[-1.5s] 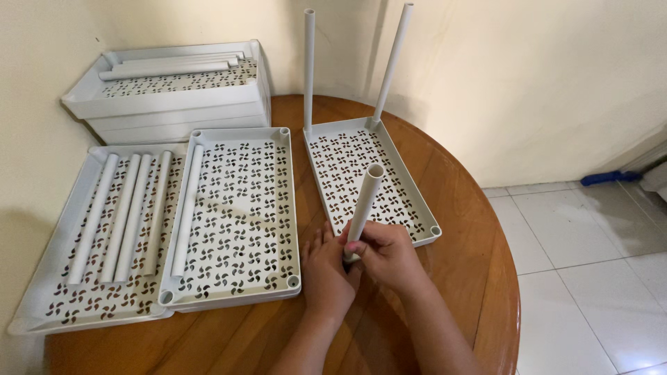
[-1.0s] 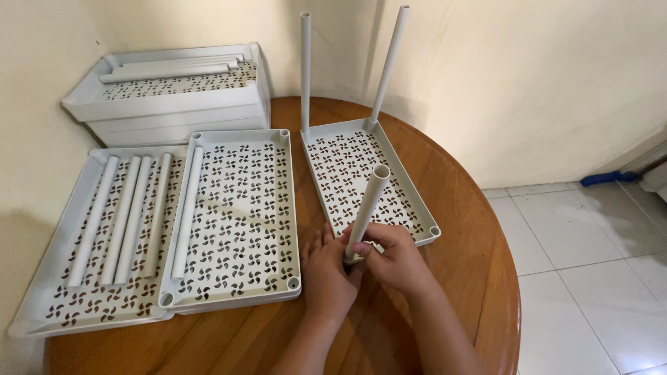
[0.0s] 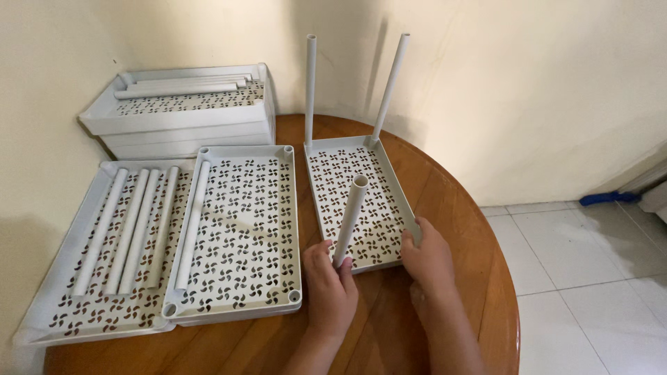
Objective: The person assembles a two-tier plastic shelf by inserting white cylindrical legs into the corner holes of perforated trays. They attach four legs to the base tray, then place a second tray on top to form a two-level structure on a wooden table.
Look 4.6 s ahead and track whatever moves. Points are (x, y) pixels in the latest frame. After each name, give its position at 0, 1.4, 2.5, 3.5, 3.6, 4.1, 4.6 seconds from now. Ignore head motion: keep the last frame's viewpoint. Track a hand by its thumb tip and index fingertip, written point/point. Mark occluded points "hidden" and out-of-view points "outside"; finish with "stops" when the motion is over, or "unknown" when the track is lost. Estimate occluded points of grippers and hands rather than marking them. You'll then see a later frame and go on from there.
white perforated tray with legs: (360, 205) (343, 199) stops
white cylindrical leg: (349, 222) (307, 215) stops
white cylindrical leg: (194, 224) (194, 224) (198, 212) (346, 199) (395, 215) (366, 263) (448, 191)
left hand: (347, 258)/(330, 240) (367, 284)/(367, 279) (216, 264)/(198, 254) (310, 273)/(303, 253) (335, 280)/(336, 263) (359, 284)/(341, 267) (370, 293)/(372, 271)
right hand: (408, 234)/(419, 221) (369, 238)/(366, 232) (275, 309)/(268, 298) (332, 280)/(345, 236) (357, 267)/(372, 223) (401, 226)/(412, 209) (417, 221)/(408, 221)

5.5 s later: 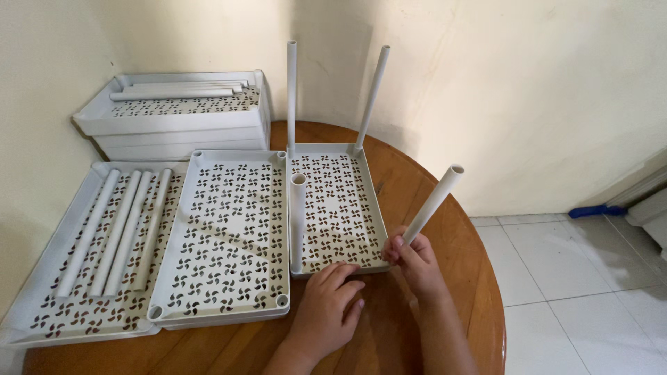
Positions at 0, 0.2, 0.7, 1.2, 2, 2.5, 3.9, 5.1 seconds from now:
white perforated tray with legs: (333, 208) (333, 209) (333, 209) (335, 208) (335, 209) (332, 207) (340, 196) (339, 195)
white cylindrical leg: (425, 214) (428, 215) (428, 217) (425, 221) (412, 209) (428, 206) (424, 214) (426, 214)
left hand: (360, 301)/(361, 285) (360, 303)/(360, 287) (360, 304)/(360, 288) (360, 299)/(361, 287) (366, 306)/(366, 280) (469, 184)/(453, 206) (467, 177)/(436, 200) (459, 212)/(421, 229)
right hand: (397, 238)/(392, 245) (399, 235)/(399, 252) (396, 236)/(399, 251) (392, 239)/(393, 253) (384, 232)/(389, 250) (379, 233)/(378, 220) (360, 263)/(378, 216) (362, 268)/(367, 233)

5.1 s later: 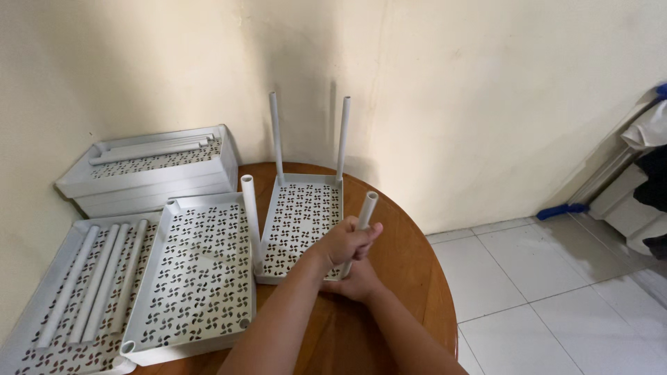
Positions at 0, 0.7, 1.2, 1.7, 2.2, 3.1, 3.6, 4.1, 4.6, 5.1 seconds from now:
white cylindrical leg: (359, 231) (351, 231) (351, 234) (352, 230) (350, 230) stops
left hand: (384, 226)/(357, 245) (350, 240)/(357, 236) (348, 237)/(358, 242) (367, 226)/(350, 253) (371, 234)/(347, 249) (373, 225)/(352, 244) (367, 226)/(360, 226) (370, 224)/(350, 245) (365, 216)/(358, 217) (368, 213)/(348, 236)
right hand: (320, 287)/(323, 255) (322, 276)/(327, 263) (322, 281)/(325, 262) (321, 278)/(327, 258) (319, 291)/(324, 260) (320, 286)/(323, 261) (328, 254)/(334, 251) (322, 283)/(326, 254) (317, 277)/(328, 254) (322, 282)/(326, 257)

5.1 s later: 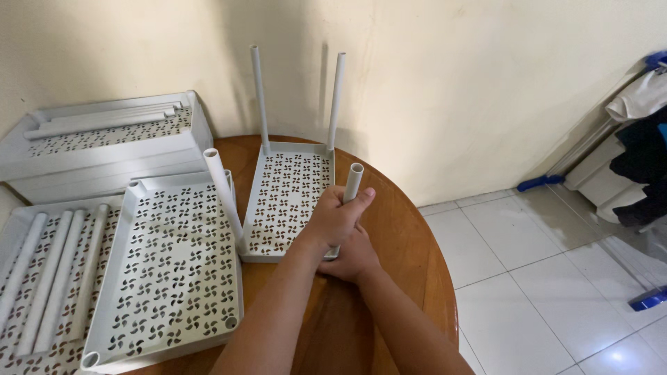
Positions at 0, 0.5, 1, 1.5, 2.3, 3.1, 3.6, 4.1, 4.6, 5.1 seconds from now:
left hand: (371, 189)/(347, 216) (364, 228)/(354, 209) (360, 208)/(356, 232) (349, 225)/(349, 227) (361, 206)/(344, 229) (352, 199)/(350, 224) (355, 202)/(341, 229) (356, 209)/(345, 229) (357, 209)/(342, 231) (356, 216)/(340, 228)
right hand: (315, 264)/(318, 236) (323, 233)/(325, 219) (317, 253)/(323, 228) (322, 244)/(325, 222) (314, 260)/(324, 231) (309, 255)/(328, 232) (311, 257)/(322, 227) stops

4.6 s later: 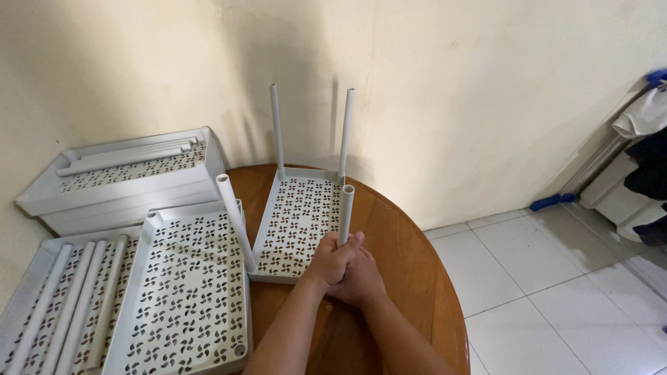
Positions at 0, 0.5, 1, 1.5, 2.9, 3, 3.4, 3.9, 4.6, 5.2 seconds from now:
white perforated tray with legs: (303, 224) (306, 225) (313, 228) (315, 228) (327, 228) (326, 228) (332, 230) (351, 244) (353, 281) (342, 282)
white cylindrical leg: (344, 227) (342, 230) (338, 234) (338, 237) (338, 236) (338, 235) (335, 237) (315, 247) (290, 291) (272, 287)
left hand: (361, 235)/(347, 258) (361, 243)/(345, 255) (355, 245)/(351, 261) (351, 236)/(352, 253) (359, 247)/(358, 255) (357, 246)/(356, 257) (354, 246)/(351, 263) (331, 266)/(333, 280) (313, 319)/(288, 303) (284, 356)/(261, 338)
right hand: (318, 285)/(329, 258) (321, 286)/(328, 256) (321, 282)/(327, 252) (320, 286)/(324, 266) (322, 293)/(326, 264) (323, 292)/(326, 268) (319, 300)/(321, 272) (318, 325)/(321, 306) (306, 368)/(311, 349) (305, 360)/(304, 349)

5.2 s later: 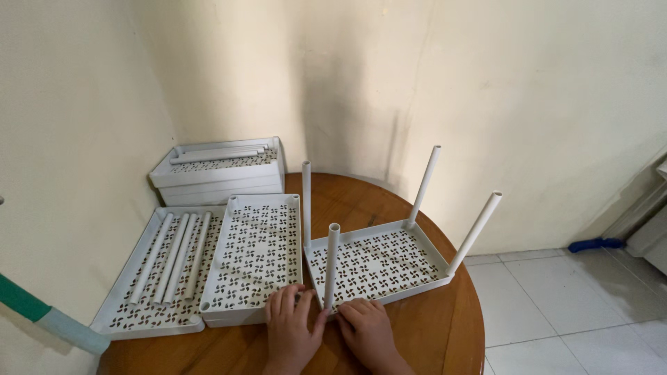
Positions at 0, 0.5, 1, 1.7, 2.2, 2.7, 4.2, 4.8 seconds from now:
white perforated tray with legs: (375, 267) (371, 270) (357, 263) stops
white cylindrical leg: (330, 268) (330, 268) (330, 268) (330, 268) (330, 268) (330, 268) (330, 268) (320, 244)
white perforated tray: (258, 251) (258, 253) (257, 253) (257, 251) (251, 244) (251, 250) (395, 174) (407, 186)
left hand: (326, 310)/(311, 294) (301, 305)/(287, 297) (305, 311)/(292, 298) (304, 308)/(292, 296) (295, 308)/(282, 295) (270, 315)/(262, 298) (297, 221)/(293, 175) (321, 243)/(334, 246)
right hand: (340, 317)/(341, 310) (328, 312)/(329, 306) (320, 315)/(324, 304) (321, 313)/(325, 303) (322, 312)/(325, 304) (323, 313)/(327, 306) (378, 201)/(372, 198) (396, 218)/(394, 198)

